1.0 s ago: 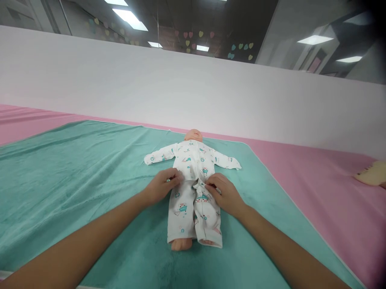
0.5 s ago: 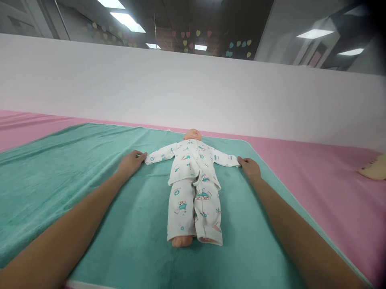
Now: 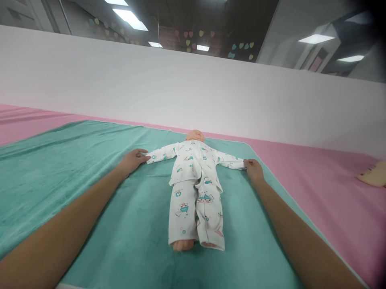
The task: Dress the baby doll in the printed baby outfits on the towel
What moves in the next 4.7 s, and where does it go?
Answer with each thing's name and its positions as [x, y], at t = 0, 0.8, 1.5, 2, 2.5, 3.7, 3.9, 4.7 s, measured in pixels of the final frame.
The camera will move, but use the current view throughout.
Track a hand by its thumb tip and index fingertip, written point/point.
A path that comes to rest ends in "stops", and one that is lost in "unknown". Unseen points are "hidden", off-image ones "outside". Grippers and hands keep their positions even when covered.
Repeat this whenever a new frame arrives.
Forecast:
white printed baby pants: [196, 212] [196, 212] [196, 212] [196, 212] [196, 212] [196, 212] [196, 212] [196, 203]
left hand: [151, 157]/[149, 154] [142, 151]/[137, 143] [144, 157]/[143, 150] [160, 162]/[160, 149] [162, 164]/[163, 151] [161, 165]/[163, 152] unknown

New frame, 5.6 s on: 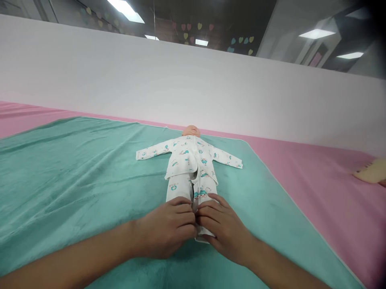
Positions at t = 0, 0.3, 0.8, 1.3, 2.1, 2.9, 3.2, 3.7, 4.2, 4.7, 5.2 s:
white printed baby pants: [192, 198] [193, 200] [192, 205] [190, 208] [191, 206] [192, 204] [193, 207] [192, 199] [192, 210] stops
left hand: [189, 233]/[191, 237] [189, 234]/[186, 235] [191, 238]/[181, 243] [201, 263]/[183, 270] [201, 265]/[189, 263] [193, 238]/[192, 239] [188, 211]/[194, 211] [195, 241]/[189, 243] [165, 170]/[168, 180] [158, 163]/[159, 158] [142, 161]/[141, 155]
right hand: [200, 229]/[198, 228] [205, 229]/[198, 231] [205, 238]/[197, 236] [206, 248]/[198, 244] [205, 247]/[198, 244] [208, 224]/[203, 226] [204, 225]/[201, 231] [204, 235]/[204, 240] [222, 185]/[217, 182] [235, 171]/[234, 167] [242, 166]/[240, 167]

